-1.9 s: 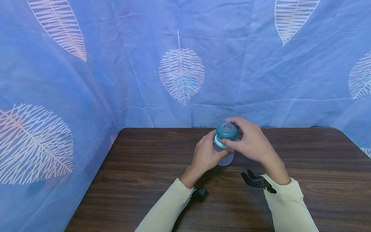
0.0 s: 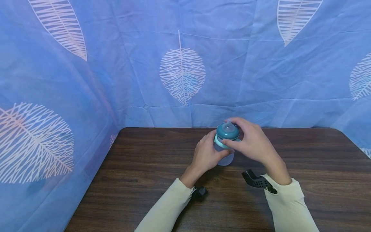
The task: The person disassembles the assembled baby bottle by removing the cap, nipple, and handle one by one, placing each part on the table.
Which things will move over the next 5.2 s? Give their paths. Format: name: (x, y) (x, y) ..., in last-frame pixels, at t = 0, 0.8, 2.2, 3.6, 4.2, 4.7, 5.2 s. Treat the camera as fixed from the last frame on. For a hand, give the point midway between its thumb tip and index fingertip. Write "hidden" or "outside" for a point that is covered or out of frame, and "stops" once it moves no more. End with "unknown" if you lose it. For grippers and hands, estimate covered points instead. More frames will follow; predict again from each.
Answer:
teal collar with clear nipple: (228, 131) (226, 132) (226, 132) (249, 125) (266, 129) (280, 134) (282, 143)
right hand: (228, 131) (227, 131) (227, 131) (251, 124) (268, 128) (285, 134) (289, 144)

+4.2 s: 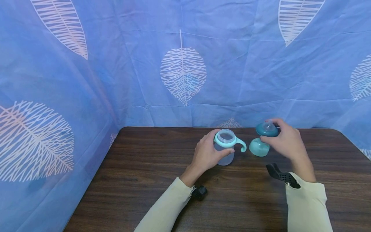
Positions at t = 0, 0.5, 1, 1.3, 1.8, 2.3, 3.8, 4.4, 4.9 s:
teal collar with clear nipple: (267, 129) (280, 135) (282, 143) (280, 146) (279, 147) (285, 149) stops
right hand: (269, 128) (285, 134) (289, 144) (287, 146) (285, 146) (290, 134) (232, 135) (236, 138) (237, 138)

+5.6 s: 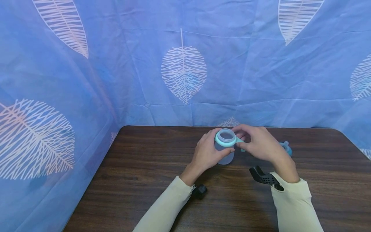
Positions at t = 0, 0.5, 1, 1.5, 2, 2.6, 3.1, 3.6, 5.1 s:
mint green handle ring: (226, 138) (226, 138) (226, 138) (226, 137) (227, 136) (227, 134) (228, 131) (232, 126) (238, 137)
right hand: (239, 137) (239, 138) (238, 138) (239, 138) (239, 137) (238, 135) (238, 133) (243, 129) (240, 139)

